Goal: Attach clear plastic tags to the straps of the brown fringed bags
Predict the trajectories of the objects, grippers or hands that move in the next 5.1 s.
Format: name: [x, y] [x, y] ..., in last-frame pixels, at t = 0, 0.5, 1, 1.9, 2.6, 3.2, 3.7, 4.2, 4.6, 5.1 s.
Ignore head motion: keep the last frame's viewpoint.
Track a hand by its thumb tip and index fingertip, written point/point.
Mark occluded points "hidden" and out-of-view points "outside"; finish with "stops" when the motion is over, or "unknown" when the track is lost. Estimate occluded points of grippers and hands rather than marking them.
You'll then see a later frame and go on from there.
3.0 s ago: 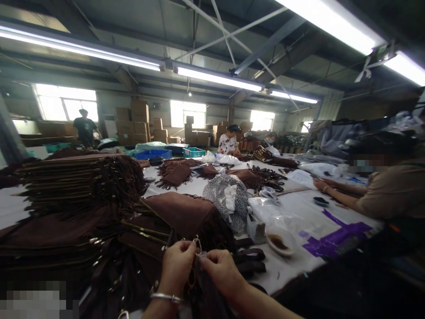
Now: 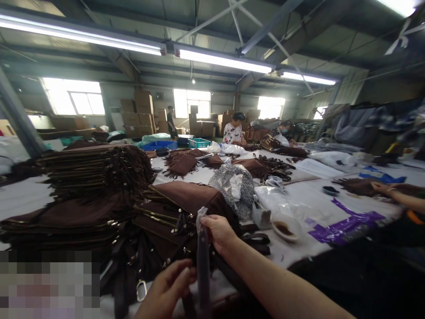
brown fringed bag with strap: [188, 199] [188, 200] [186, 200] [186, 201] hidden hidden [186, 201] [182, 204] stops
clear plastic sleeve tag: [203, 244] [198, 233] [192, 240] [193, 240] hidden hidden [193, 241] [187, 247] [186, 245] [191, 255]
left hand: [190, 268]/[193, 265] [201, 241]/[202, 249] [199, 245]/[201, 254] [196, 247]/[197, 258] unknown
right hand: [200, 219]/[201, 223] [211, 217]/[210, 219] [196, 245]/[191, 241] [214, 235]/[205, 233] [260, 201]/[261, 204] [265, 211]/[268, 217] [227, 251]/[224, 257] [192, 254]/[192, 261] [190, 255]/[188, 262] [199, 259]/[192, 264]

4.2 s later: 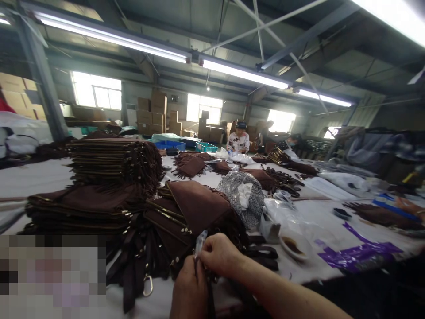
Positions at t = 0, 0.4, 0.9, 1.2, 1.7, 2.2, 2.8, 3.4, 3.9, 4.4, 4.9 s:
clear plastic sleeve tag: [200, 246] [199, 245] [203, 256] [204, 260] [204, 261] [201, 260] [200, 263] [204, 265] [202, 264] [201, 261] [203, 260]
left hand: [203, 261]/[203, 265] [198, 265]/[197, 253] [204, 262]/[204, 266] [206, 266]/[204, 269] [206, 271]/[204, 276] [205, 273]/[205, 289] [204, 273]/[207, 296] [207, 271]/[208, 278] [206, 280]/[207, 287] [203, 273]/[205, 283] [202, 293]/[206, 275]
right hand: [204, 254]/[204, 262] [202, 255]/[199, 262] [211, 261]/[204, 265] [210, 269]/[207, 266] [208, 274]/[207, 273] [207, 269]/[200, 272] [202, 269]/[203, 276] [208, 273]/[210, 281] [205, 272]/[209, 277] [211, 280]/[206, 281] [212, 285]/[207, 285]

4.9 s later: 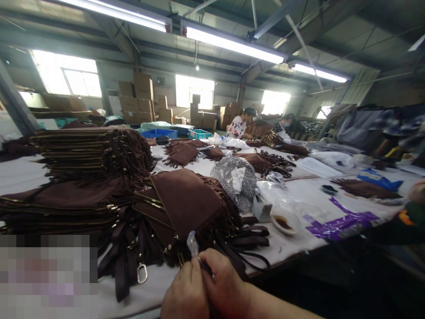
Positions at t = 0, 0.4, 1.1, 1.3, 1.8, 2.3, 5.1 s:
brown fringed bag with strap: [185, 199] [185, 198] [188, 199] [190, 197] [193, 197] [204, 191] hidden
clear plastic sleeve tag: [193, 247] [195, 252] [195, 250] [207, 245] [216, 241] [231, 224] hidden
left hand: [193, 278]/[197, 261] [190, 258]/[192, 256] [207, 250]/[206, 260] [193, 242]/[192, 250] [199, 236]/[194, 231] [218, 223]/[209, 234] unknown
right hand: [202, 270]/[197, 270] [198, 274]/[194, 266] [204, 289]/[202, 263] [220, 254]/[218, 243] [229, 253]/[221, 240] [228, 221]/[224, 218] [290, 195]/[290, 197]

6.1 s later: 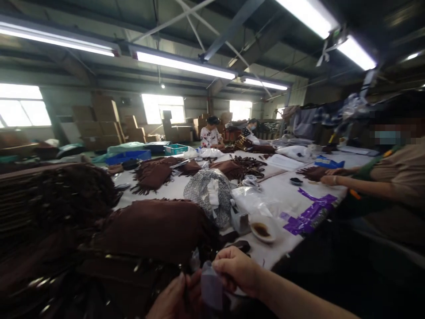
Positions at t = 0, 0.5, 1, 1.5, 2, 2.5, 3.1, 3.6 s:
brown fringed bag with strap: [154, 230] [150, 236] [151, 235] [155, 232] [154, 235] [151, 236] [148, 240] [146, 245]
clear plastic sleeve tag: [211, 287] [198, 305] outside outside outside outside [169, 298] [155, 312]
left hand: [188, 273]/[192, 282] [188, 283]/[195, 294] [185, 282]/[185, 295] [186, 276]/[187, 290] [176, 291]/[182, 299] [166, 309]/[170, 310] [171, 286]/[172, 299] unknown
right hand: [213, 267]/[218, 275] [194, 279]/[198, 285] [206, 308]/[204, 314] [209, 310]/[208, 316] [193, 310]/outside [179, 301]/outside [180, 300]/[176, 310] [168, 309]/[168, 306]

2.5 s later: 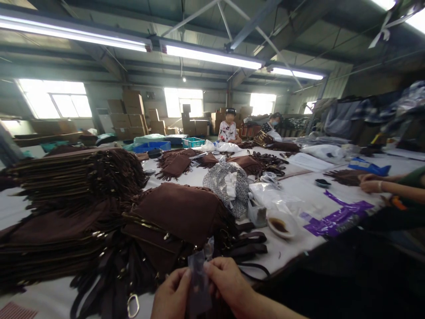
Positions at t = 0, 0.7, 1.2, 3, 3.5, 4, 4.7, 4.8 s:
brown fringed bag with strap: [179, 211] [177, 213] [176, 217] hidden hidden [178, 221] stops
clear plastic sleeve tag: [198, 280] [195, 261] [184, 267] hidden hidden [189, 275] stops
left hand: [193, 267]/[194, 270] [197, 251]/[197, 262] unknown
right hand: [203, 264]/[205, 280] [203, 264]/[200, 270] [194, 267]/[194, 266] [259, 197]/[261, 203] [265, 210]/[265, 214] unknown

